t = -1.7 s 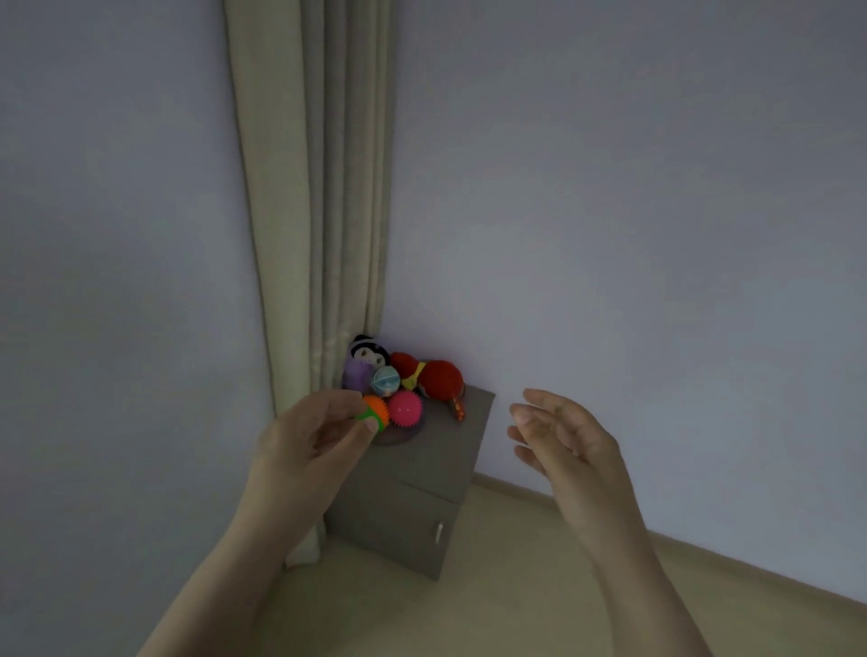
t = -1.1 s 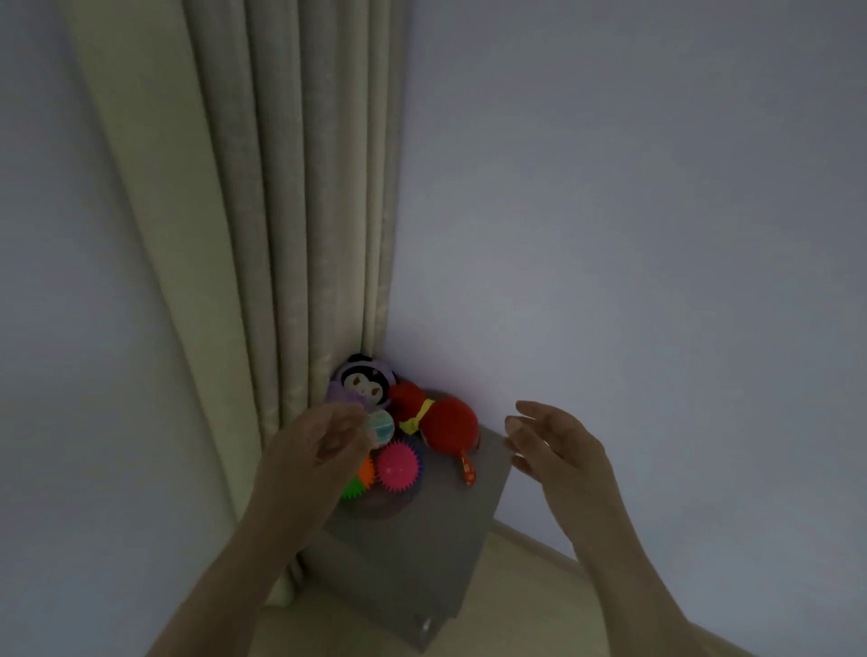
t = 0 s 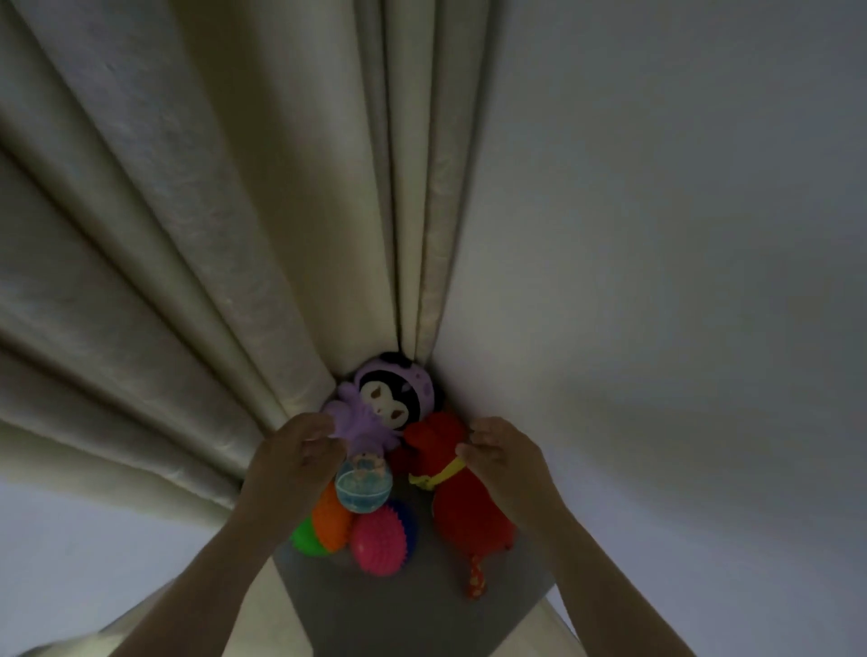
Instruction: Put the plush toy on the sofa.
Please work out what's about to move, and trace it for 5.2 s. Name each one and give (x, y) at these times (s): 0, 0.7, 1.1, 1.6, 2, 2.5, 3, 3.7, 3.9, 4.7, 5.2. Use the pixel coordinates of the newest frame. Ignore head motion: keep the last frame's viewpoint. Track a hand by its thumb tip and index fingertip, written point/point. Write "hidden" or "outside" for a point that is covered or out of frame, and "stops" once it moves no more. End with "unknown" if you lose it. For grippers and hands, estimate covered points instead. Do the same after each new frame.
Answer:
purple plush doll: (378, 406) (382, 405) (380, 410) (381, 405) (390, 403) (396, 406) (339, 495) hidden hidden hidden hidden
red plush toy with yellow scarf: (457, 490) (458, 485) (460, 488) (464, 469) (469, 452) (492, 459) (486, 506) hidden hidden hidden hidden
left hand: (348, 446)/(341, 428) (353, 430)/(344, 403) (354, 434)/(346, 412) (350, 419)/(352, 391) (363, 418)/(356, 397) (362, 430)/(354, 402) (307, 560)/(284, 531) unknown
right hand: (458, 449)/(466, 427) (412, 436)/(418, 434) (419, 449)/(426, 429) (474, 458)/(485, 423) (489, 458)/(498, 421) (514, 459)/(527, 417) (494, 499)/(507, 449) unknown

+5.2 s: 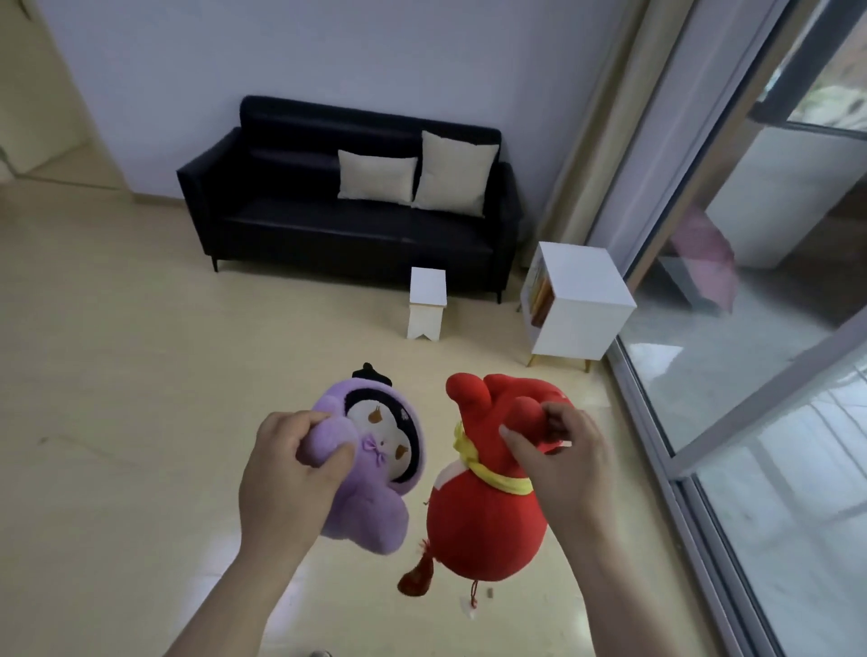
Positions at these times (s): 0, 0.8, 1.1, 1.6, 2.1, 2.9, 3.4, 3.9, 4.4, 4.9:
purple plush doll: (363, 458) (312, 219) (309, 184) (271, 131) (270, 105) (242, 81) (247, 83) (261, 92) (256, 105) (264, 120)
red plush toy with yellow scarf: (490, 474) (385, 229) (373, 190) (320, 140) (313, 116) (278, 97) (281, 101) (293, 99) (290, 118) (298, 122)
left hand: (344, 443)/(335, 426) (300, 212)/(296, 201) (297, 179)/(295, 167) (262, 127)/(258, 119) (262, 101)/(259, 94) (236, 78)/(233, 72) (242, 80)/(239, 76) (255, 90)/(250, 86) (251, 104)/(247, 100) (257, 120)/(254, 117)
right hand: (501, 432)/(526, 411) (394, 209)/(411, 198) (379, 173)/(395, 163) (327, 128)/(342, 123) (316, 102)/(329, 99) (283, 89)/(294, 88) (288, 91)/(297, 92) (299, 97)/(305, 97) (298, 112)/(307, 117) (300, 125)/(304, 123)

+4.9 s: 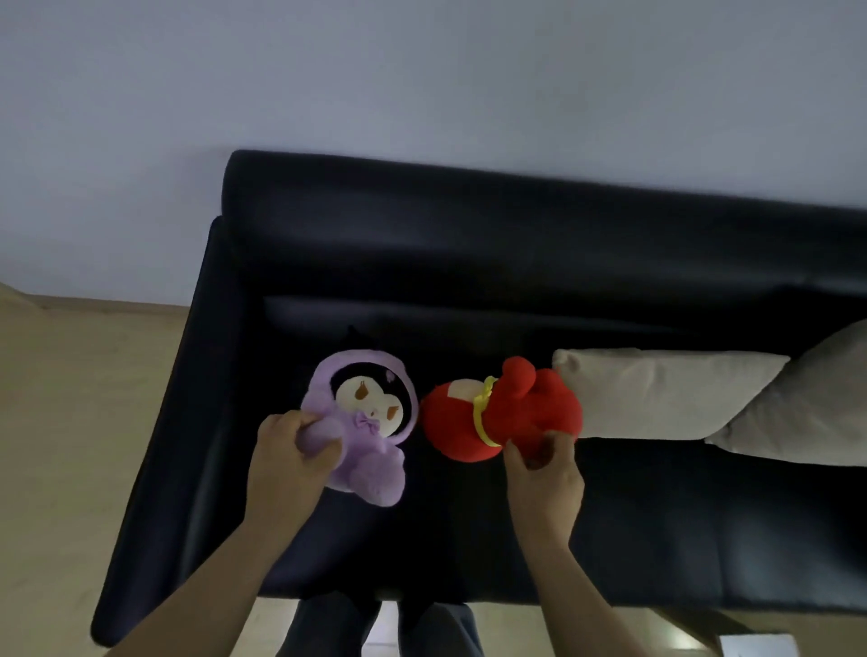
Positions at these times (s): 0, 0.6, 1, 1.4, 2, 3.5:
purple plush doll: (360, 423) (389, 430) (388, 446) (393, 455) (397, 453) (387, 373)
red plush toy with yellow scarf: (496, 413) (487, 416) (473, 444) (463, 497) (463, 501) (466, 363)
left hand: (336, 442)/(320, 425) (365, 452)/(359, 439) (365, 467)/(357, 453) (390, 446)/(362, 453) (406, 445)/(372, 416) (368, 370)/(352, 349)
right hand: (513, 444)/(530, 442) (482, 456)/(489, 464) (500, 435)/(509, 436) (449, 458)/(485, 430) (445, 472)/(484, 438) (455, 364)/(509, 332)

